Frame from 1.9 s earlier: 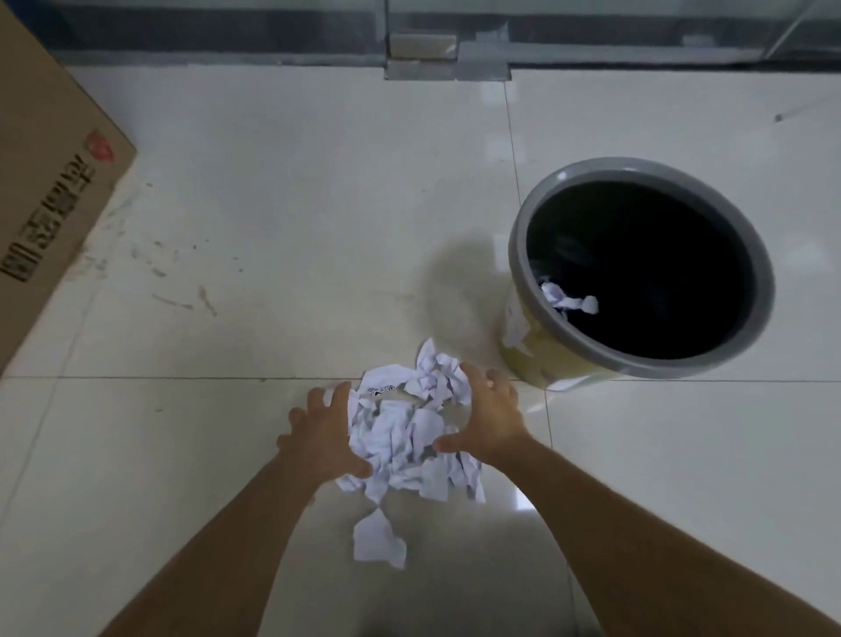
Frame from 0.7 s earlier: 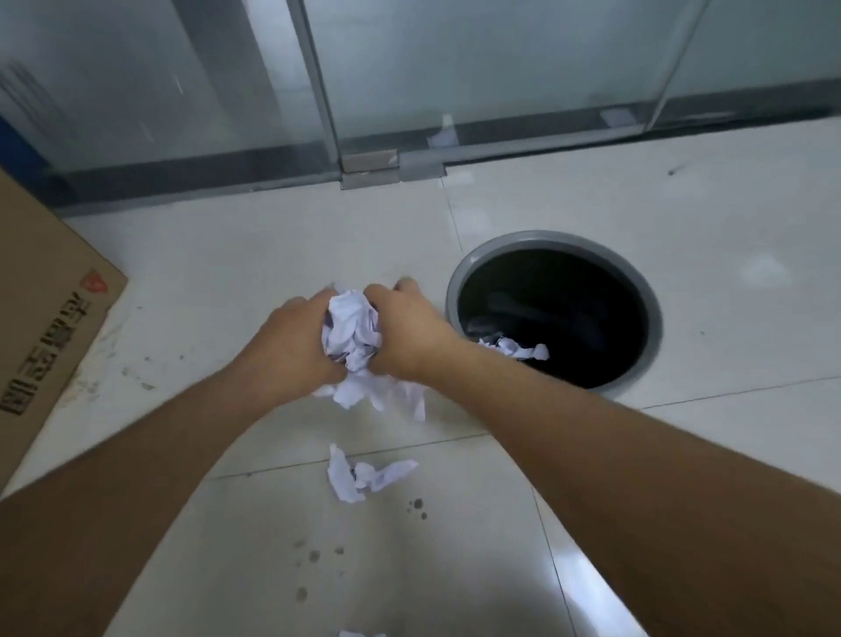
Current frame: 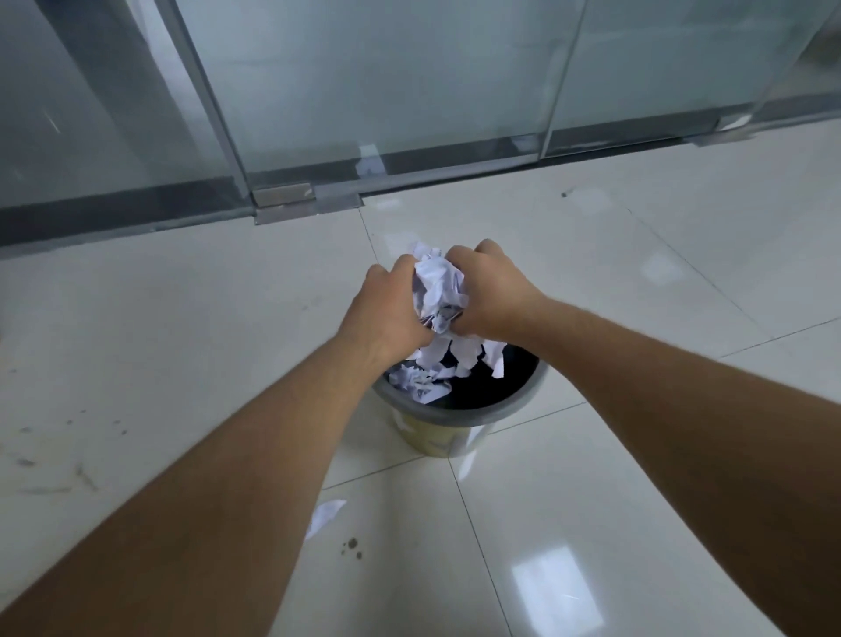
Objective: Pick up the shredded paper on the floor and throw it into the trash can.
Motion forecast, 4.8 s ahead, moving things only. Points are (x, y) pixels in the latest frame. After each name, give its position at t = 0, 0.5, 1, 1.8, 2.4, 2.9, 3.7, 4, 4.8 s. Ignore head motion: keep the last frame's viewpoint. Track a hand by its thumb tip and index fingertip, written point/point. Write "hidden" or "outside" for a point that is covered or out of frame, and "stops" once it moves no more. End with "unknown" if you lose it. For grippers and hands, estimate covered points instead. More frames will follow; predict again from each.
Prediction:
bunch of shredded white paper: (443, 309) (443, 380) stops
long crumpled white paper scrap: (323, 515) (323, 515) (323, 515) (291, 489) (418, 288) hidden hidden hidden hidden
small flat white paper scrap: outside outside outside outside hidden hidden outside (313, 635) (430, 260)
left hand: (429, 337)/(417, 277) (398, 353)/(378, 276) (275, 574)/(272, 489) (289, 504)/(277, 511) (408, 326)/(410, 295) (432, 379)/(422, 283) outside (319, 628)/outside (423, 287)/(418, 274)
right hand: (452, 323)/(457, 286) (428, 326)/(431, 250) (324, 536)/(317, 475) (292, 499)/(294, 490) (418, 320)/(420, 291) (460, 357)/(464, 287) outside/(341, 564) (341, 612)/(335, 540) (446, 289)/(458, 242)

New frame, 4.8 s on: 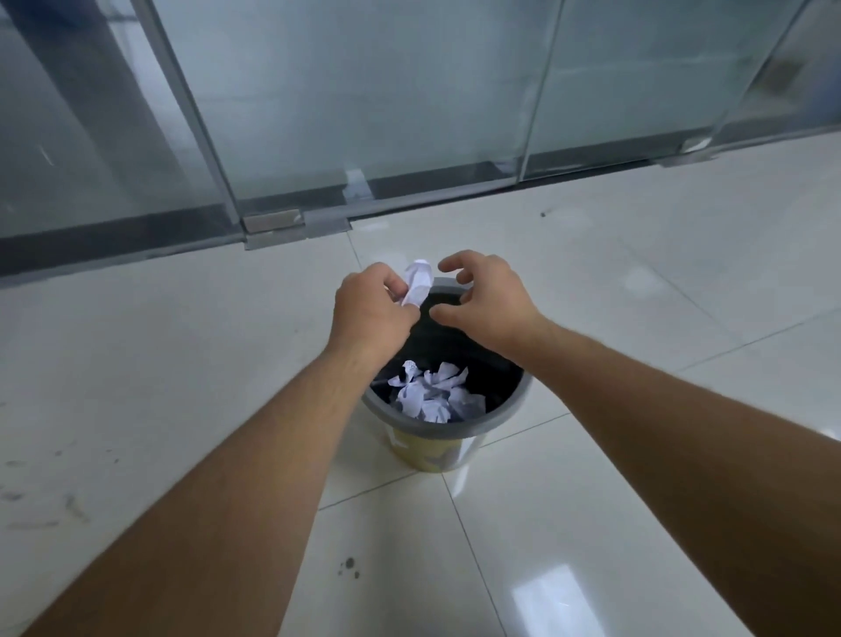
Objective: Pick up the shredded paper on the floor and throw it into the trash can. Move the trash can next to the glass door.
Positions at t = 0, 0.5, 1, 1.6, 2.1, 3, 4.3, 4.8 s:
yellow trash can with gray rim: (443, 374) (443, 374) (442, 364) outside hidden hidden hidden hidden
bunch of shredded white paper: (438, 395) (438, 395) (435, 395) (350, 134) hidden hidden hidden hidden
left hand: (411, 307)/(406, 295) (354, 327)/(322, 310) (366, 358)/(354, 322) outside unknown
right hand: (432, 308)/(442, 265) (527, 313)/(551, 282) (521, 361)/(516, 324) outside unknown

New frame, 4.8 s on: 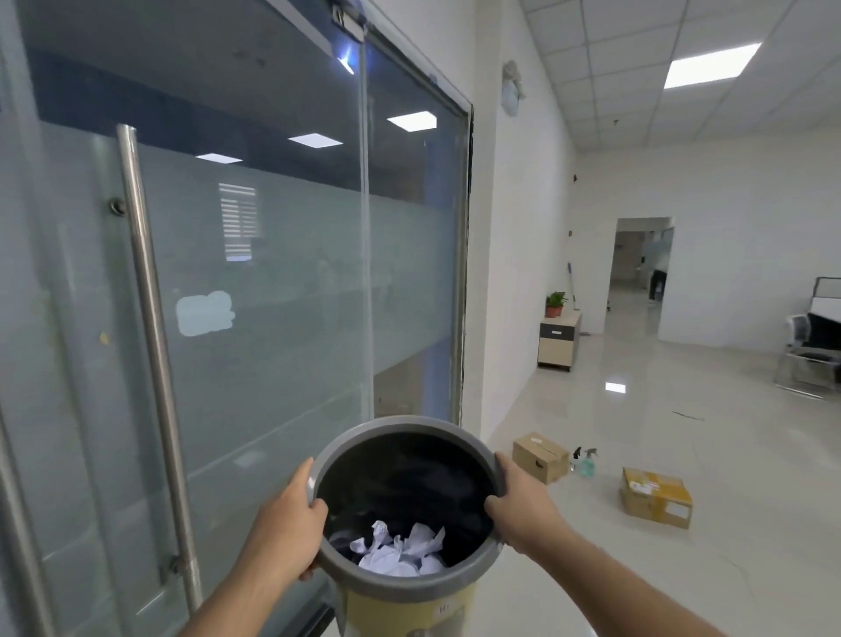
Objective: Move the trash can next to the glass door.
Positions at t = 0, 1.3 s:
yellow trash can with gray rim: (407, 523) outside
bunch of shredded white paper: (401, 552) outside
left hand: (316, 498)/(309, 451) outside
right hand: (495, 505)/(478, 470) outside

